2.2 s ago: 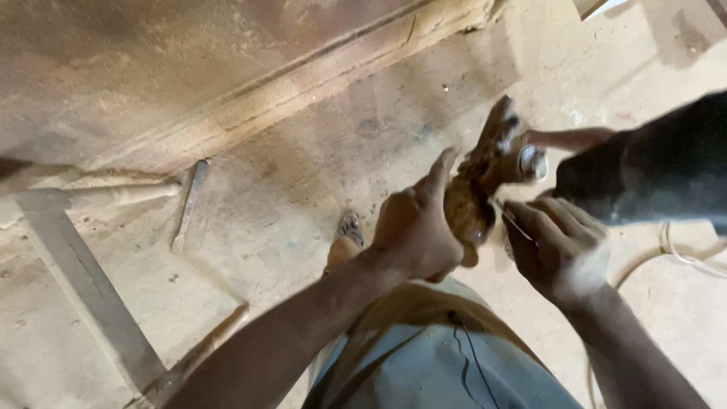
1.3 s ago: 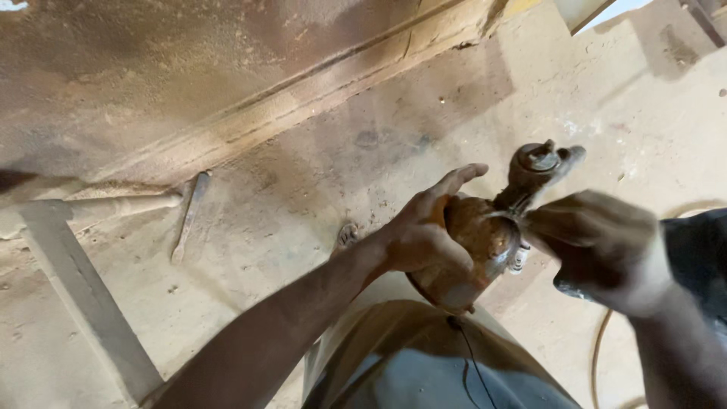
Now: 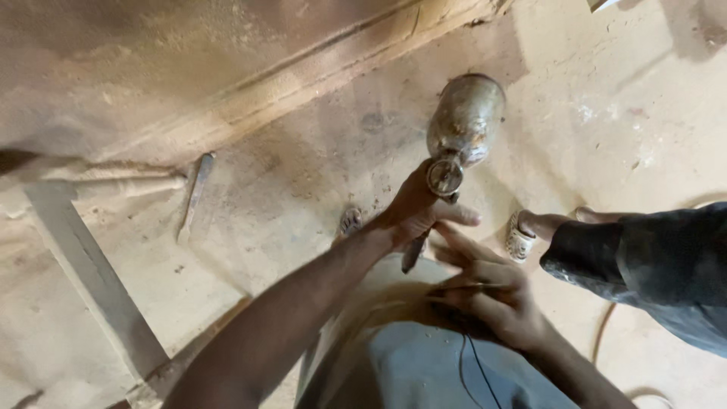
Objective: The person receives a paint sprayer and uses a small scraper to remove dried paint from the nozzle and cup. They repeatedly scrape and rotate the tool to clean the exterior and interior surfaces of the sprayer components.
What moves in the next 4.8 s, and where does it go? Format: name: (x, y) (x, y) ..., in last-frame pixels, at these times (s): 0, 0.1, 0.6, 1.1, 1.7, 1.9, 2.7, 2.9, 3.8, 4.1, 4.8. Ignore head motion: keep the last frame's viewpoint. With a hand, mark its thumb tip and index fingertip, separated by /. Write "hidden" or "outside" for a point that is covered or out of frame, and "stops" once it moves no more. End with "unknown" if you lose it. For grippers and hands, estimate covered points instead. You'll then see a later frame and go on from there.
metal paint spray gun with cup: (454, 153) (453, 154) (493, 190) (504, 196) (504, 199) (508, 203) (526, 188) (531, 192) (535, 197) (533, 192) (527, 196)
flat dark metal scraper blade: (460, 315) (513, 269) (520, 208) (542, 208) (521, 216) (541, 213) (629, 201) (632, 202) (649, 190) (616, 197) (627, 176)
left hand: (472, 220)/(459, 176) (462, 220)/(459, 175) (472, 220)/(465, 203) (476, 224)/(464, 195) (460, 228)/(455, 198) (465, 226)/(453, 215) (475, 221)/(468, 208) (479, 225)/(472, 215) (480, 233)/(480, 212) (481, 229)/(483, 206) (487, 220)/(478, 203)
right hand: (466, 297)/(453, 289) (512, 272)/(501, 248) (540, 220)/(544, 203) (573, 194)/(565, 178) (550, 215)/(537, 178) (551, 254)/(603, 203) (616, 203)/(638, 171) (623, 207)/(644, 176) (647, 191)/(663, 157) (612, 196)/(633, 153) (604, 183)/(614, 148)

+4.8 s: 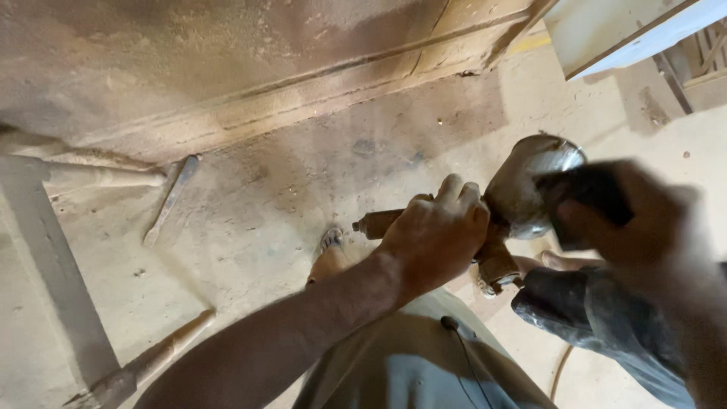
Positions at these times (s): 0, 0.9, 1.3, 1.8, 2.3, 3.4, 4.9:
metal paint spray gun with cup: (504, 212) (512, 200) (510, 197) (528, 201) (537, 197) (539, 207) (552, 205)
flat dark metal scraper blade: (582, 202) (564, 224) (560, 236) (582, 242) (612, 247) (575, 260) (628, 244)
left hand: (470, 230)/(463, 215) (472, 208)/(468, 200) (470, 201)/(474, 195) (506, 234)/(506, 213) (526, 261)/(526, 232) (535, 265)/(534, 232) (543, 265)/(541, 234)
right hand: (564, 206)/(573, 180) (544, 228)/(557, 203) (546, 234)/(560, 220) (572, 231)/(601, 219) (598, 233)/(633, 227) (563, 249)/(586, 239) (609, 236)/(655, 227)

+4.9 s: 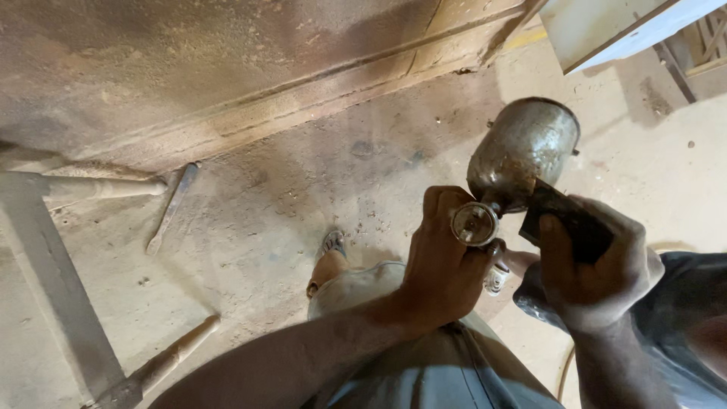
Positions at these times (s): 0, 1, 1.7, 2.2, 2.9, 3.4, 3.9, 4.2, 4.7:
metal paint spray gun with cup: (498, 190) (500, 196) (515, 193) (535, 190) (535, 185) (544, 186) (537, 180) (537, 181) (539, 189)
flat dark metal scraper blade: (563, 222) (539, 232) (553, 231) (612, 237) (574, 227) (609, 249) (633, 223) outside (626, 225)
left hand: (493, 244)/(488, 215) (498, 256)/(486, 223) (503, 251)/(490, 217) (517, 241)/(499, 196) (533, 249)/(531, 232) (522, 248)/(545, 245) (530, 241)/(540, 210) (530, 226)/(535, 205) (537, 229)/(547, 202)
right hand: (548, 215)/(585, 205) (524, 238)/(588, 206) (551, 229)/(575, 213) (574, 227)/(596, 215) (566, 221)/(593, 209) (551, 253)/(549, 240) (610, 228)/(623, 218) outside (626, 211)/(640, 205)

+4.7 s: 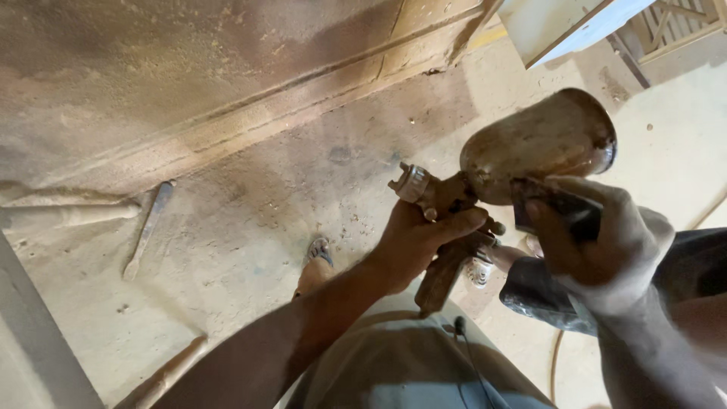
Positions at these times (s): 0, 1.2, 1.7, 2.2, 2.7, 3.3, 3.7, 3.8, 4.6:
metal paint spray gun with cup: (479, 182) (488, 178) (535, 212) (569, 201) (615, 174) (710, 148) outside outside outside
flat dark metal scraper blade: (554, 208) (586, 170) outside outside outside outside outside outside hidden
left hand: (480, 219)/(488, 193) (489, 225)/(468, 191) (517, 248)/(509, 203) (540, 242)/(538, 190) (577, 227)/(577, 164) (660, 220)/(674, 150) (665, 265)/(701, 171) (686, 252)/(724, 165) unknown
right hand: (553, 195)/(564, 188) (600, 183)/(615, 179) outside outside outside outside outside outside unknown

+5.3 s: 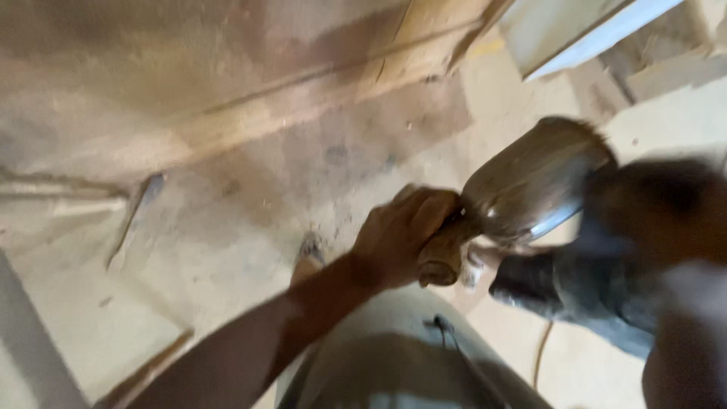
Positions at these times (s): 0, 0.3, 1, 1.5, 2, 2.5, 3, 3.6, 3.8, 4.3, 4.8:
metal paint spray gun with cup: (483, 214) (487, 219) (448, 201) (436, 204) (430, 203) (425, 193) (420, 191) (420, 187) stops
flat dark metal scraper blade: (630, 204) (654, 188) (538, 210) (542, 193) (458, 211) (462, 189) (497, 174) (549, 168) (543, 184) (534, 190) (519, 196)
left hand: (460, 243)/(460, 211) (467, 244)/(458, 206) (443, 227)/(458, 204) (421, 235)/(416, 198) (418, 220)/(411, 202) (410, 224)/(415, 194) (410, 217)/(406, 194) (417, 218)/(409, 194) (420, 218)/(419, 198) (416, 225)/(422, 196) (415, 224)/(425, 196)
right hand: (569, 213)/(586, 195) (577, 219)/(589, 206) (517, 196)/(534, 176) (491, 214)/(497, 202) (468, 190)/(473, 188) (458, 190)/(474, 179) (465, 210)/(494, 195) (548, 169)/(545, 175) (550, 185)/(560, 184) (534, 187)/(548, 185) (520, 192)/(540, 194)

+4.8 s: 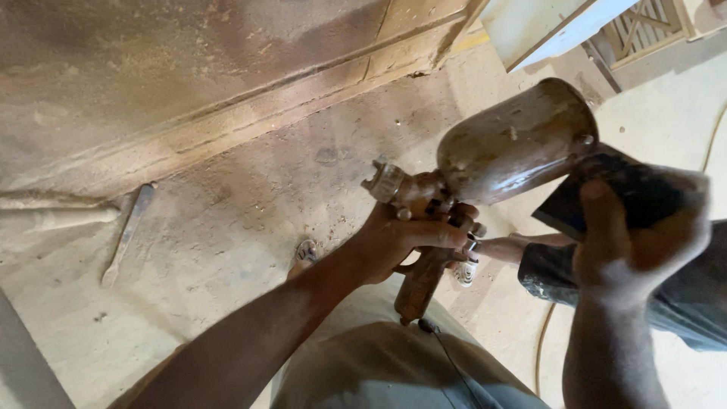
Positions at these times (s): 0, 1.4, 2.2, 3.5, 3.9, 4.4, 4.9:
metal paint spray gun with cup: (459, 184) (446, 163) (442, 180) (431, 242) (499, 236) (515, 242) (590, 234)
flat dark metal scraper blade: (602, 193) (521, 194) (530, 155) (538, 203) (614, 151) (622, 164) outside
left hand: (458, 238)/(468, 198) (466, 228)/(465, 177) (470, 244)/(450, 201) (468, 311)/(441, 263) (575, 334)/(531, 271) (599, 332)/(551, 269) (683, 360)/(616, 256)
right hand: (605, 187)/(637, 189) (531, 156)/(546, 147) (544, 151)/(548, 162) (544, 185)/(556, 198) (639, 155)/(641, 152) (651, 142)/(662, 146) outside

